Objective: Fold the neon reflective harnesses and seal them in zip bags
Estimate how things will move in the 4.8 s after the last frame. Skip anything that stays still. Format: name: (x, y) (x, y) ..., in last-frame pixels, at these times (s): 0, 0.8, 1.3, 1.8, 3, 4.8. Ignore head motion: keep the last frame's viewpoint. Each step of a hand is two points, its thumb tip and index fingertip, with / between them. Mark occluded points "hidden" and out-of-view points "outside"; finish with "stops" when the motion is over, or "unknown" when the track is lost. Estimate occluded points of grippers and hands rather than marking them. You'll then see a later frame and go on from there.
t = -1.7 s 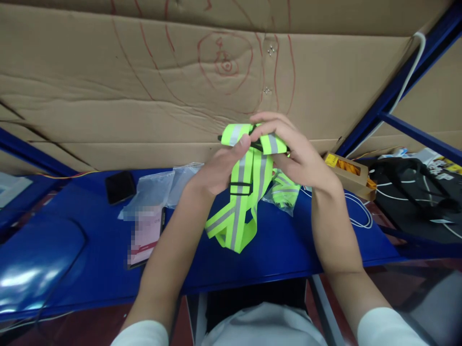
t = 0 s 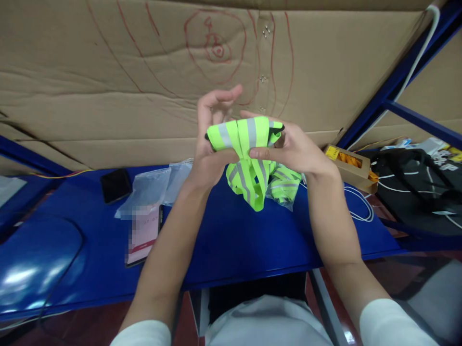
neon reflective harness: (245, 152) (251, 161) (249, 148) (245, 145) (252, 139) (253, 144)
left hand: (250, 154)/(232, 102) (229, 151)/(254, 140) (244, 156)/(237, 116) (248, 148)/(228, 97) (249, 149)/(234, 113) (244, 131)/(250, 131)
right hand: (245, 157)/(237, 128) (255, 148)/(241, 135) (257, 149)/(248, 111) (239, 146)/(235, 129) (280, 118)/(254, 112) (248, 126)/(245, 131)

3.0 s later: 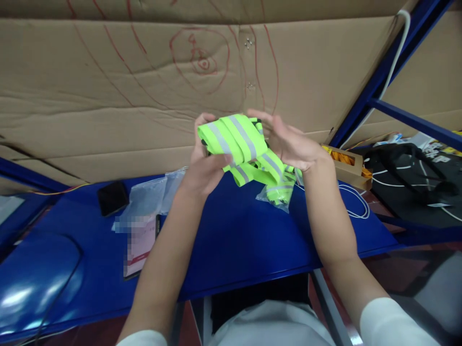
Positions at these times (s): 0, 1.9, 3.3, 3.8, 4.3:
neon reflective harness: (238, 146) (243, 149) (255, 191) (269, 192) (264, 207)
clear zip bag: (142, 203) (142, 203) (187, 188) (216, 227) (226, 228)
left hand: (235, 156)/(219, 123) (233, 138)/(240, 136) (203, 205)/(196, 180) (246, 229)/(228, 193) (264, 228)/(249, 192)
right hand: (262, 125)/(239, 120) (235, 133)/(234, 137) (255, 186)/(254, 178) (268, 191)/(270, 182) (262, 206)/(262, 194)

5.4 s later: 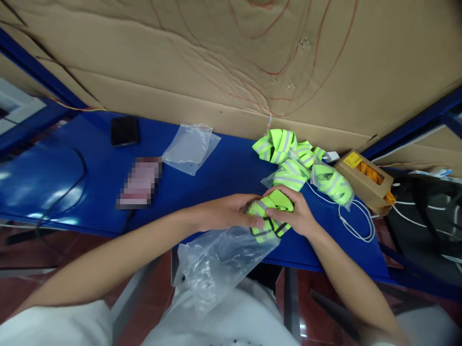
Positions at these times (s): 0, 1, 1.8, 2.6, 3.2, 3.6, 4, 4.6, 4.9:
neon reflective harness: (269, 214) (255, 213) (244, 213) (240, 210) (239, 212) (241, 216) (242, 220) stops
clear zip bag: (224, 259) (240, 229) (238, 203) (240, 191) (237, 190) (239, 194) (241, 198) stops
left hand: (267, 224)/(275, 207) (275, 216)/(273, 175) (260, 186)/(256, 168) (254, 188)/(252, 189) (253, 185)/(253, 188) (255, 190)/(257, 194) (260, 197)/(263, 195) (256, 188)/(257, 196) (257, 191)/(261, 199)
right hand: (263, 211)/(265, 199) (262, 203)/(264, 193) (267, 195)/(268, 193) (268, 200)/(272, 204) (272, 202)/(276, 205) (270, 205)/(274, 207) (268, 206)/(270, 207) (267, 206)/(272, 208) (267, 209)/(267, 208)

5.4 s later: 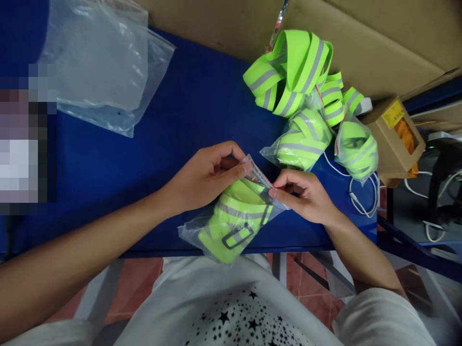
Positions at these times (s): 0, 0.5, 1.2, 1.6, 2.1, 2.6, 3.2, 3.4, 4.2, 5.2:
neon reflective harness: (235, 219) (230, 222) (235, 229) (232, 236) (235, 238) (238, 238) (238, 254) (237, 253) (190, 48) (190, 48)
clear zip bag: (233, 212) (228, 215) (233, 224) (230, 232) (231, 237) (235, 236) (233, 257) (233, 269) hidden hidden
clear zip bag: (96, 59) (96, 59) (96, 59) (96, 59) (96, 59) (96, 59) (96, 59) (96, 59) (66, 48) outside
left hand: (255, 169)/(251, 173) (255, 169)/(249, 173) (262, 181)/(256, 183) (262, 186)/(258, 190) (259, 179)/(257, 182) (261, 182)/(256, 187) (261, 193)/(260, 194) (255, 178)/(254, 181) (38, 46)/outside (189, 205)/(198, 194)
right hand: (269, 193)/(274, 195) (269, 195)/(270, 195) (266, 195)/(269, 196) (260, 197)/(261, 195) (265, 194)/(269, 193) (263, 194)/(268, 194) (260, 196)/(265, 197) (264, 190)/(265, 188) (266, 196)/(257, 191) (292, 104)/(317, 49)

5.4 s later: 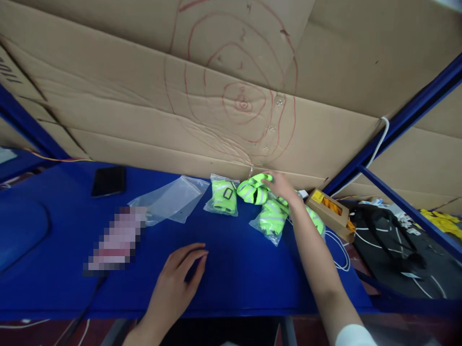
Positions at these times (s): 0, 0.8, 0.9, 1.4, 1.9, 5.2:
neon reflective harness: (255, 189) (309, 190) (300, 197) (251, 198) (238, 175) (245, 217)
left hand: (203, 255)/(209, 249) (263, 226)/(268, 214) (261, 214)/(262, 207) (250, 157)/(244, 167) (222, 159)/(216, 151) (186, 137)/(185, 132)
right hand: (263, 179)/(262, 172) (345, 150)/(347, 141) (346, 157)/(343, 150) (248, 220)/(262, 214) (269, 186)/(271, 190) unknown

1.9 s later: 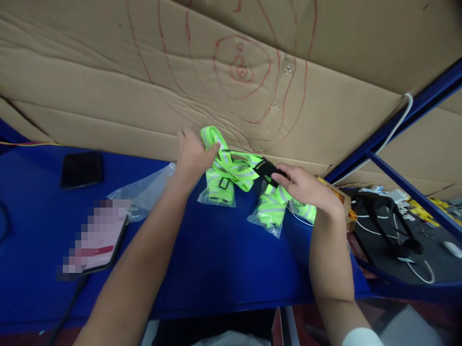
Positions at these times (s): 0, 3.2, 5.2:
neon reflective harness: (237, 163) (245, 210) (223, 201)
left hand: (218, 144)/(210, 135) (168, 113)/(168, 108) unknown

